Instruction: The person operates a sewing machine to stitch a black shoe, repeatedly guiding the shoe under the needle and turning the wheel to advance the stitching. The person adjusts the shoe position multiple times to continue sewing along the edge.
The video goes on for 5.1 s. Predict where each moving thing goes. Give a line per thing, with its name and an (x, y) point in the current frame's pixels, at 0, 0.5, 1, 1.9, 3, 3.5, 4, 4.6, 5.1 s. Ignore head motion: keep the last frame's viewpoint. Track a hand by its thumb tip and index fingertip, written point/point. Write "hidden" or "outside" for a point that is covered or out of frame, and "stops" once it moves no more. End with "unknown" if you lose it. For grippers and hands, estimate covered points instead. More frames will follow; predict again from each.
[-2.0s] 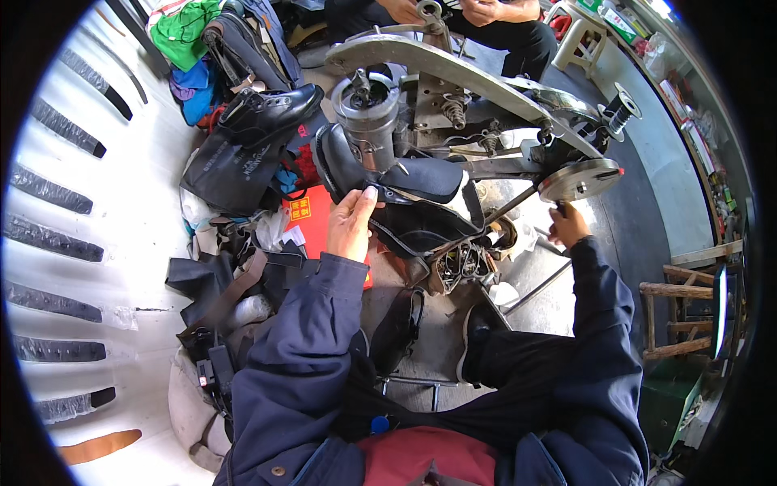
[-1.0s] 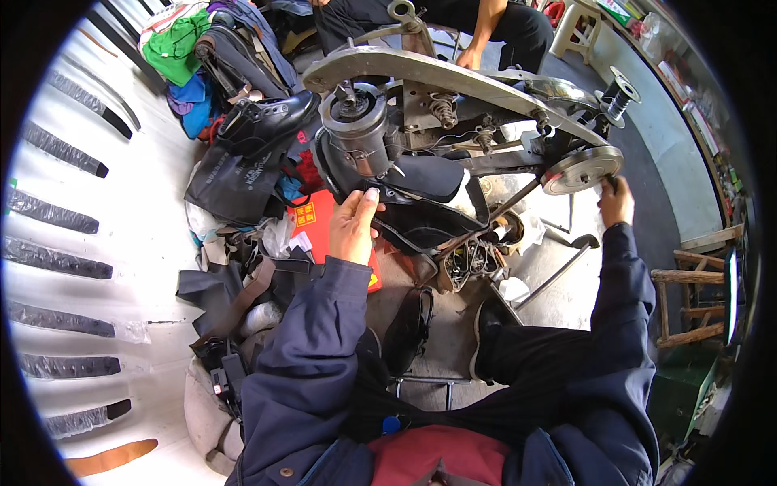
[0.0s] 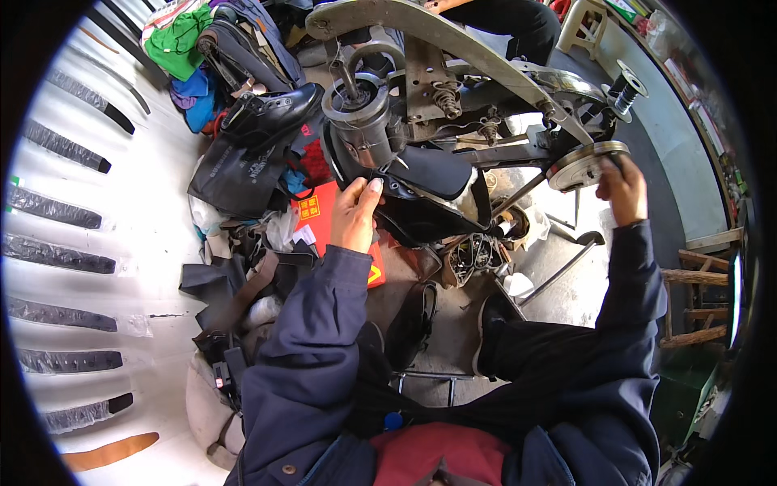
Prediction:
black leather shoe with white fleece lining: (407, 194) (403, 189) (410, 189) (411, 187) (412, 189) (411, 179) stops
left hand: (378, 183)/(379, 189) (378, 177)/(377, 194) (376, 177)/(371, 197) (375, 182)/(360, 179) (395, 179)/(370, 168) (397, 177)/(370, 165) (397, 178)/(368, 164) stops
right hand: (602, 164)/(598, 168) (553, 198)/(562, 193) (490, 205)/(491, 186) (457, 212)/(451, 206) (454, 218)/(445, 211) (449, 200)/(447, 172) (419, 144)/(435, 142) (524, 181)/(532, 186) (556, 186)/(559, 192)

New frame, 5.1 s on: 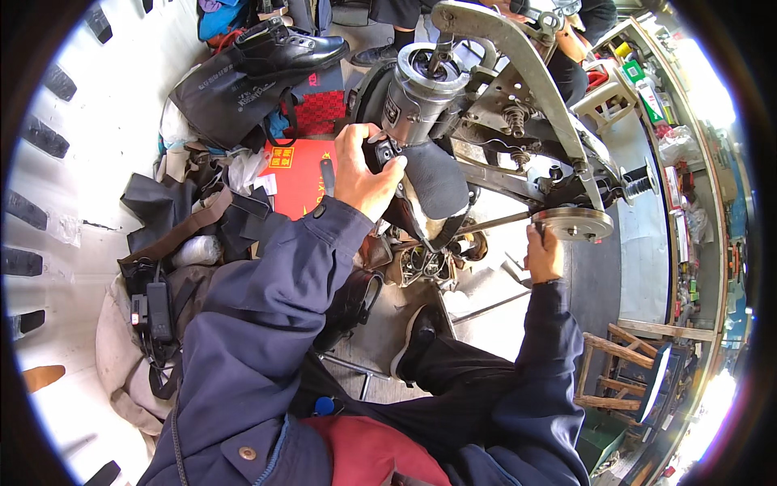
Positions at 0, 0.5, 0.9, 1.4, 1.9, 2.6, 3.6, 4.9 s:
left hand: (398, 161)/(374, 133) (398, 158)/(375, 130) (398, 158)/(376, 135) (398, 157)/(378, 131) (396, 154)/(376, 127) (392, 161)/(373, 131) (417, 175)/(414, 197) (420, 183)/(416, 212)
right hand: (532, 228)/(532, 233) (568, 239)/(567, 243) (586, 226)/(582, 234) (532, 240)/(537, 247) (471, 196)/(440, 200) (426, 187)/(422, 193) (422, 192)/(414, 193) (456, 195)/(450, 205)

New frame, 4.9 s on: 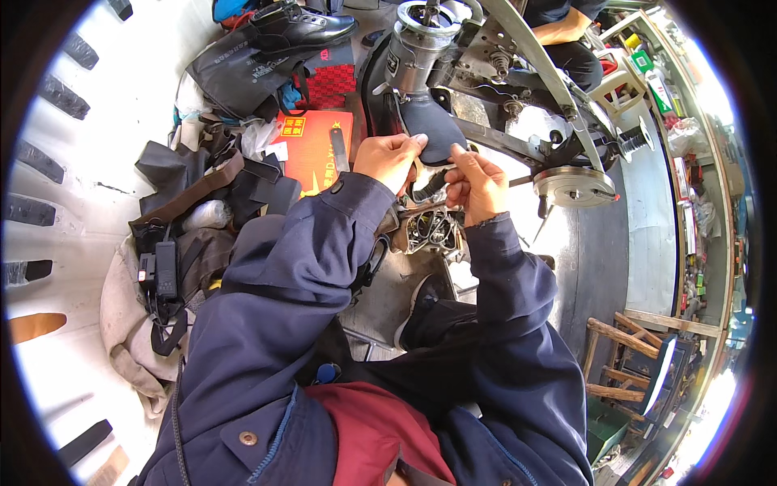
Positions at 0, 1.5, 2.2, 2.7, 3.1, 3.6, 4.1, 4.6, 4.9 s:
left hand: (423, 137)/(418, 164) (398, 142)/(411, 152) (408, 147)/(416, 153) (423, 147)/(427, 162) (427, 149)/(427, 166) (425, 146)/(435, 159) (423, 150)/(433, 150) (424, 155)/(433, 151) (424, 160)/(433, 155)
right hand: (457, 149)/(451, 160) (425, 155)/(434, 170) (431, 162)/(436, 175) (430, 164)/(435, 175) (434, 166)/(438, 176) (435, 167)/(444, 176) (438, 174)/(458, 167) (472, 153)/(482, 129) (436, 110)/(445, 91)

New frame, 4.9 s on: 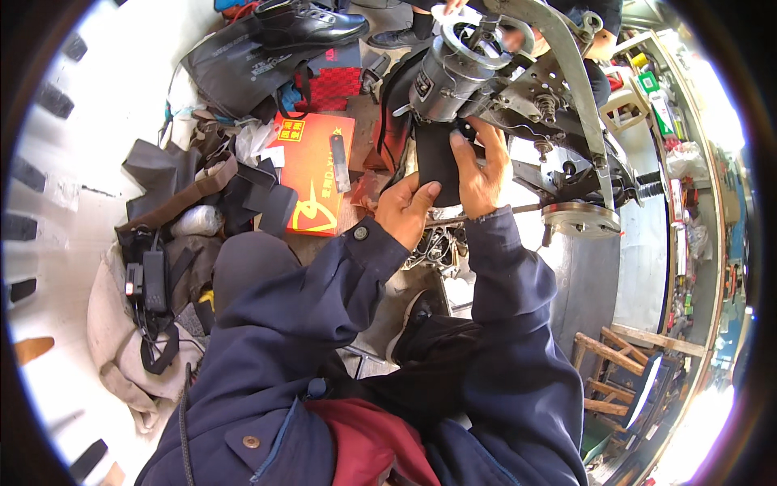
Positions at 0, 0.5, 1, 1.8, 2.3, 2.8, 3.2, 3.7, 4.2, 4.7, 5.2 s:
left hand: (436, 185)/(444, 179) (431, 187)/(440, 186) (431, 183)/(439, 179) (430, 184)/(439, 180) (433, 179)/(442, 179) (441, 175)/(447, 178) (443, 175)/(448, 178) (442, 170)/(449, 175) (445, 166)/(454, 167) (444, 164)/(453, 163) (439, 162)/(451, 167)
right hand: (456, 135)/(467, 114) (450, 110)/(458, 96) (471, 132)/(476, 119) (572, 222)/(568, 228) (556, 234)/(554, 236) (597, 234)/(594, 239) (562, 221)/(558, 223) (539, 228)/(539, 226) (569, 234)/(568, 237) (598, 232)/(595, 236) (600, 224)/(594, 228)

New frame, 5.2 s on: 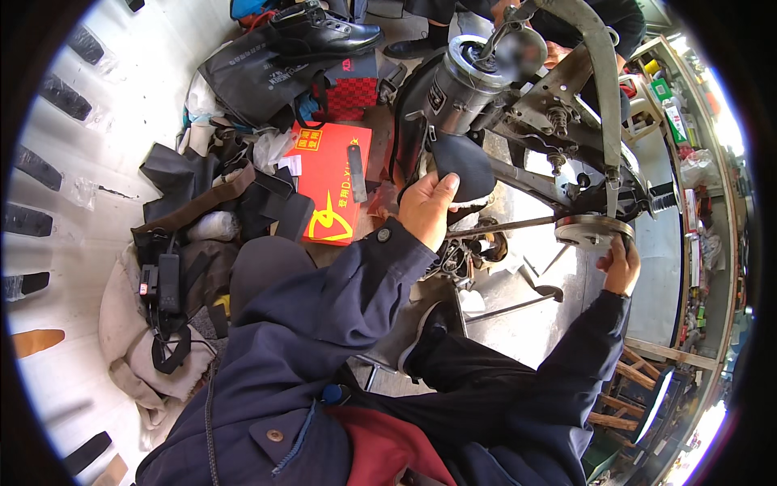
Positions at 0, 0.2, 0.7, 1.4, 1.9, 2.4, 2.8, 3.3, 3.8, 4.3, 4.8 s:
left hand: (454, 174)/(466, 179) (452, 172)/(464, 181) (446, 168)/(461, 174) (447, 168)/(455, 178) (449, 164)/(454, 178) (449, 164)/(457, 175) (447, 166)/(452, 187) (443, 168)/(448, 185) (445, 176)/(446, 191) (455, 179)/(445, 200) (448, 174)/(445, 190)
right hand: (615, 237)/(609, 241) (600, 247)/(597, 250) (614, 243)/(610, 247) (589, 248)/(587, 251) (613, 243)/(609, 250) (613, 238)/(608, 241) (557, 246)/(560, 243) (538, 209)/(545, 198) (476, 138)/(481, 138) (491, 138)/(494, 128) (571, 233)/(570, 240)

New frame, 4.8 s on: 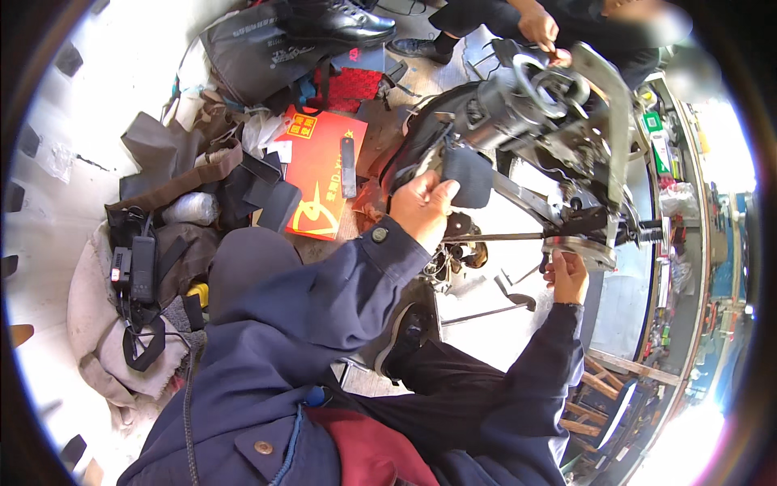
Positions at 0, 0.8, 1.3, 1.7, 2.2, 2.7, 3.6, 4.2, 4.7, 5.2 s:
left hand: (453, 183)/(448, 198) (439, 174)/(442, 186) (438, 171)/(442, 180) (441, 170)/(441, 185) (442, 166)/(439, 183) (442, 164)/(441, 182) (447, 160)/(440, 178) (446, 160)/(439, 176) (446, 161)/(439, 175) (445, 166)/(436, 178)
right hand: (556, 250)/(553, 256) (560, 252)/(558, 253) (537, 255)/(535, 257) (556, 264)/(555, 266) (574, 265)/(570, 269) (591, 265)/(585, 269) (544, 252)/(538, 253) (547, 252)/(542, 252) (535, 258)/(535, 259) (559, 250)/(554, 253)

